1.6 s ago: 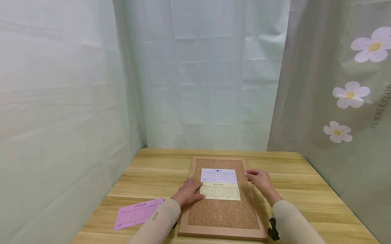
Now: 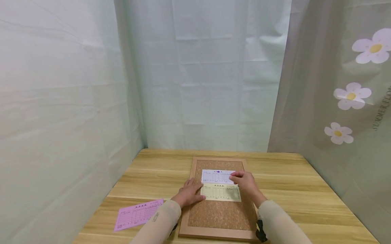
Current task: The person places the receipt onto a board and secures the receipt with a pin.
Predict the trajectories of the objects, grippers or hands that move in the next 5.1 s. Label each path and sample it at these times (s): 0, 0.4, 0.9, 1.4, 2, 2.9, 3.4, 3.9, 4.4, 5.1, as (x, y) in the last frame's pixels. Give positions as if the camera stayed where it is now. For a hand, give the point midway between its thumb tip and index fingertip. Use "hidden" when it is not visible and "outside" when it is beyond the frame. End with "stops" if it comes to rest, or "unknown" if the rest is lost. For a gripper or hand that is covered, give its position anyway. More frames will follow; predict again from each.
small pale pink push pin: (230, 177) (227, 177) (224, 177) (222, 177) (221, 179) (219, 181) (219, 182) stops
right hand: (224, 178) (221, 177) (218, 178) (215, 178) (214, 179) (213, 182) (213, 184) stops

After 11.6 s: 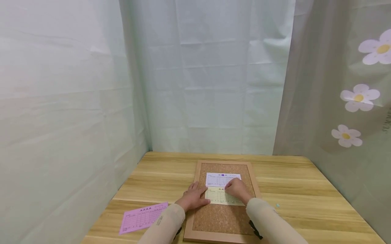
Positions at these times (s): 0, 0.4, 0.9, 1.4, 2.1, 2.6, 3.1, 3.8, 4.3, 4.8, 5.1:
left hand: (202, 196) (202, 195) (198, 195) (189, 192) (180, 187) (174, 186) (167, 183) (150, 186) (139, 190) (130, 196) (127, 199)
right hand: (220, 192) (223, 193) (235, 188) (245, 187) (246, 194) stops

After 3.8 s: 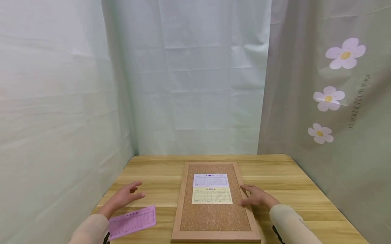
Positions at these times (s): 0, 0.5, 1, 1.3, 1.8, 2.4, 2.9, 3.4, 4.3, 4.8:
pink receipt: (131, 222) (131, 222) (131, 222) (131, 222) (131, 222) (131, 222) (131, 223) (131, 223) (128, 222) (131, 211)
left hand: (136, 189) (125, 195) (116, 201) (113, 205) (109, 210) (104, 218) (104, 223) (105, 225) (103, 221) (106, 210)

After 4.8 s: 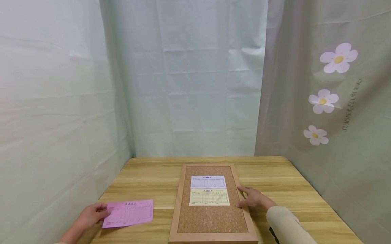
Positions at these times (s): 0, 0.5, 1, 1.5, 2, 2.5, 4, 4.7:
pink receipt: (128, 213) (136, 199) (148, 191) (156, 188) (167, 189) (176, 191) (202, 206) (209, 212)
left hand: (102, 212) (109, 200) (122, 193) (131, 190) (142, 190) (151, 191) (178, 203) (184, 208)

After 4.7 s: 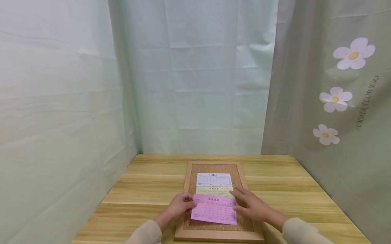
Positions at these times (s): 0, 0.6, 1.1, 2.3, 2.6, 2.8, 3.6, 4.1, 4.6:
left hand: (190, 205) (191, 207) (191, 205) (188, 209) (190, 213) stops
right hand: (225, 200) (223, 211) (224, 215) (224, 215) (224, 216) (224, 216) (225, 215) (232, 208) (244, 198)

